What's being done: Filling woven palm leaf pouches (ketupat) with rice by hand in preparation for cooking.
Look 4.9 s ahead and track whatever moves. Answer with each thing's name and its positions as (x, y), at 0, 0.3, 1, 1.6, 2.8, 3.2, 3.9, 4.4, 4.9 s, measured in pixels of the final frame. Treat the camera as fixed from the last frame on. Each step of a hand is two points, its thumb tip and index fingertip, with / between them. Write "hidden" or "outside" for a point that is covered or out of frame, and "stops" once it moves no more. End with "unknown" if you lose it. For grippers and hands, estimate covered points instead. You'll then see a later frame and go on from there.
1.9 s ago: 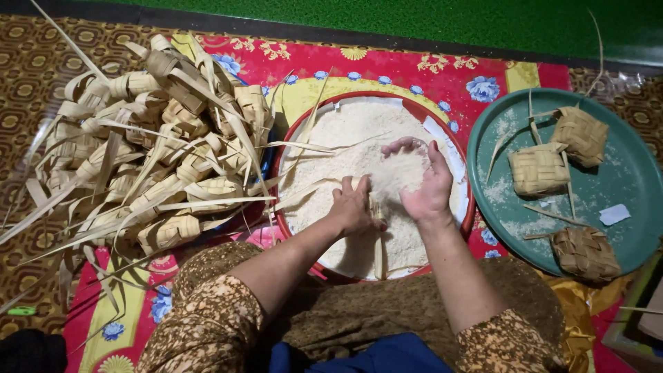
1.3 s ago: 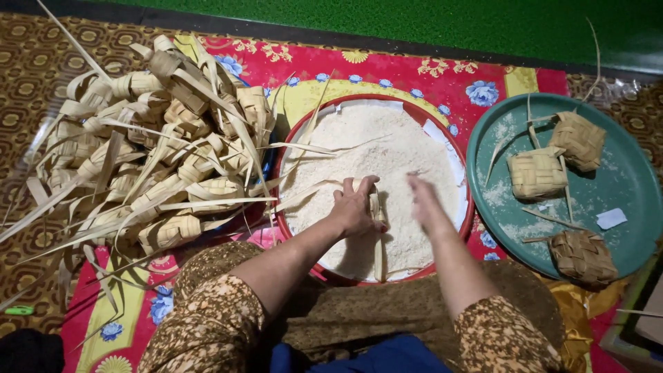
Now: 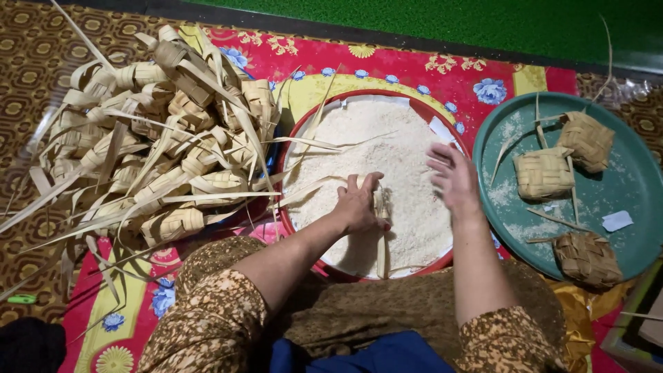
left hand: (391, 229)/(380, 178) (389, 229)/(380, 179) (389, 228)/(375, 183) (382, 221)/(376, 179) (392, 206)/(384, 179) (391, 215)/(380, 176) (387, 217)/(380, 179) (391, 213)/(383, 178) (391, 223)/(380, 173)
right hand: (450, 144)/(436, 145) (390, 180)/(391, 178) (451, 139)/(419, 130) (386, 208)/(365, 197) (440, 143)/(417, 139) (452, 140)/(418, 136) (395, 170)/(395, 172) (420, 156)/(404, 162) (395, 171)/(390, 174)

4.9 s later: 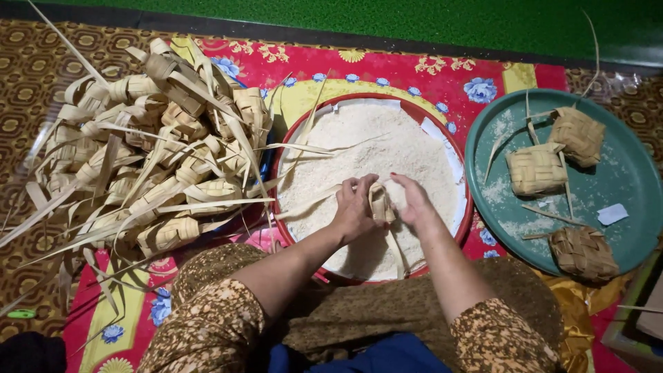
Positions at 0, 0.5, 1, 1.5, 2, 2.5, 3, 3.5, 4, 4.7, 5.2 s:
pale woven palm leaf pouch with long tails: (379, 205) (376, 206) (375, 207) (374, 205) (374, 204) (373, 200) (380, 205) (380, 198) (380, 182) (377, 178) (375, 174)
left hand: (389, 226)/(376, 178) (377, 227)/(377, 176) (385, 231)/(374, 183) (387, 226)/(369, 186) (382, 224)/(363, 187) (378, 223)/(370, 183) (372, 228)/(371, 185) (372, 223)/(375, 182) (406, 216)/(378, 144) (384, 201)/(380, 147) (388, 198)/(373, 148)
right hand: (392, 174)/(387, 178) (390, 175)/(385, 178) (419, 154)/(402, 155) (420, 155)/(402, 160) (386, 191)/(378, 185) (384, 207)/(373, 203) (376, 224)/(380, 200) (366, 220)/(380, 184) (394, 179)/(385, 178) (398, 180)/(387, 184) (385, 177)/(375, 184)

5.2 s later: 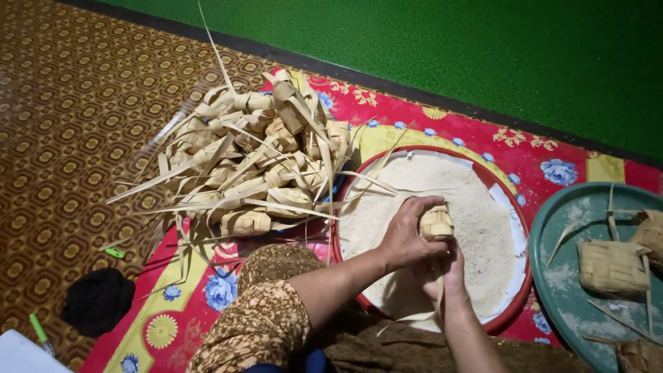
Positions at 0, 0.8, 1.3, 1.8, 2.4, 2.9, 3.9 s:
pale woven palm leaf pouch with long tails: (436, 224) (446, 234) (439, 233) (429, 233) (427, 242) (442, 248) (258, 132)
left hand: (446, 250)/(442, 198) (447, 262)/(455, 207) (420, 276)/(436, 209) (424, 247)/(426, 225) (433, 217)/(434, 217) (444, 249)/(447, 226) (251, 110)/(250, 125)
right hand: (445, 231)/(433, 234) (457, 233)/(443, 233) (450, 224)/(461, 211) (431, 246)/(439, 219) (436, 242)/(433, 239) (445, 232)/(445, 228) (456, 238)/(453, 231)

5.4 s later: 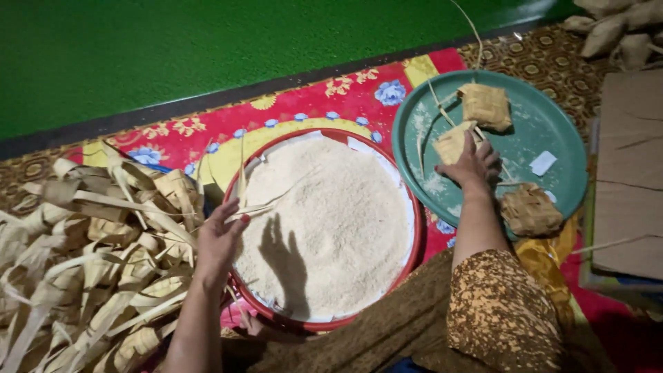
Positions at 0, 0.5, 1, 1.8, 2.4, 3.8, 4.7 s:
pale square woven palm leaf pouch: (456, 146) (447, 191) stops
tan woven palm leaf pouch: (485, 107) (485, 107) (476, 111) (468, 122) (315, 158) (313, 236) (292, 226)
left hand: (249, 220)/(235, 200) (246, 222)/(240, 202) (251, 225)/(245, 206) (251, 228)/(245, 210) (288, 217)/(268, 190) (340, 262)/(295, 207) (330, 243)/(267, 207)
right hand: (435, 164)/(469, 130) (455, 138)/(469, 127) (453, 121)/(477, 123) (451, 130)/(476, 124) (329, 179)/(331, 153) (328, 230)/(324, 201) (318, 250)/(323, 215)

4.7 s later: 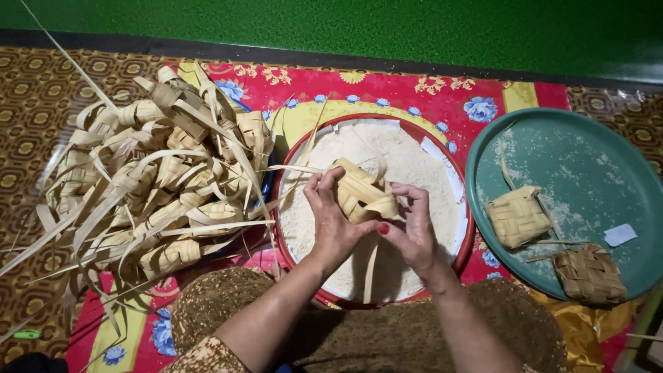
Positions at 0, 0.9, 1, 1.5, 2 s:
tan woven palm leaf pouch: (359, 193) (385, 228) (373, 217) (367, 206) (367, 212)
left hand: (388, 222)/(343, 166) (386, 246)/(388, 212) (380, 218)/(361, 176) (388, 239)/(360, 179) (389, 237)/(360, 182)
right hand: (380, 224)/(393, 192) (397, 218)/(400, 181) (390, 227)/(390, 177) (385, 231)/(394, 178) (380, 223)/(374, 199)

